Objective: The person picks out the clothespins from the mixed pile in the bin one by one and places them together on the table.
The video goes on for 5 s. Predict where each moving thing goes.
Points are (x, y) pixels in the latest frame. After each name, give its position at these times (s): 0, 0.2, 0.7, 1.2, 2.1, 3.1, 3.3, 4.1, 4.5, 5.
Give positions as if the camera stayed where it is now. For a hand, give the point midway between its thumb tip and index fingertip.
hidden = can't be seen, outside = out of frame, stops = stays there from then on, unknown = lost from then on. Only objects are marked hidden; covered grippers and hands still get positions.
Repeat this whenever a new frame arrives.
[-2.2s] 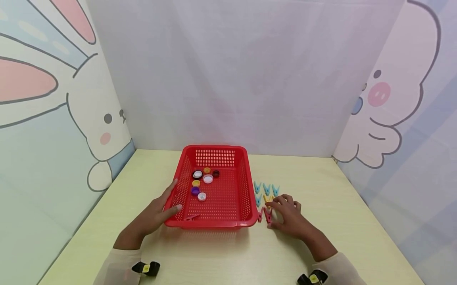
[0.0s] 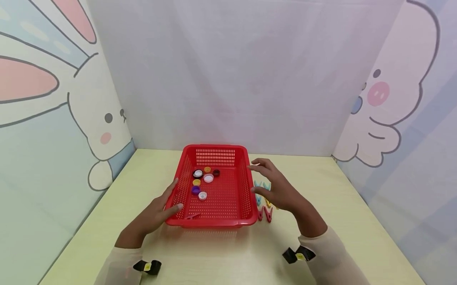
right hand: (249, 182) (239, 181) (212, 184) (194, 197) (194, 213) (199, 221) (198, 222) (200, 220) stops

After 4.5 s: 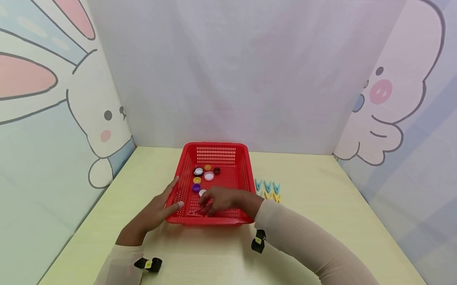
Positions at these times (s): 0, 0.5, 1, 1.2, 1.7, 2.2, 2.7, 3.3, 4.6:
red clothespin: (196, 213) (198, 214) (200, 213) (200, 210) (202, 204) (205, 200) (209, 200) (224, 193) (270, 197)
right hand: (201, 215) (202, 215) (202, 214) (202, 211) (202, 204) (205, 203) (211, 204) (226, 197) (272, 193)

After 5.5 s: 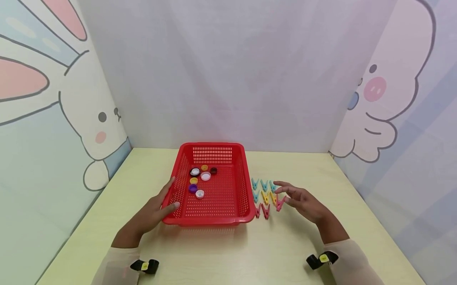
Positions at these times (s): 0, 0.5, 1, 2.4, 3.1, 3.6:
right hand: (282, 199) (280, 203) (278, 207) (279, 212) (279, 217) (280, 218)

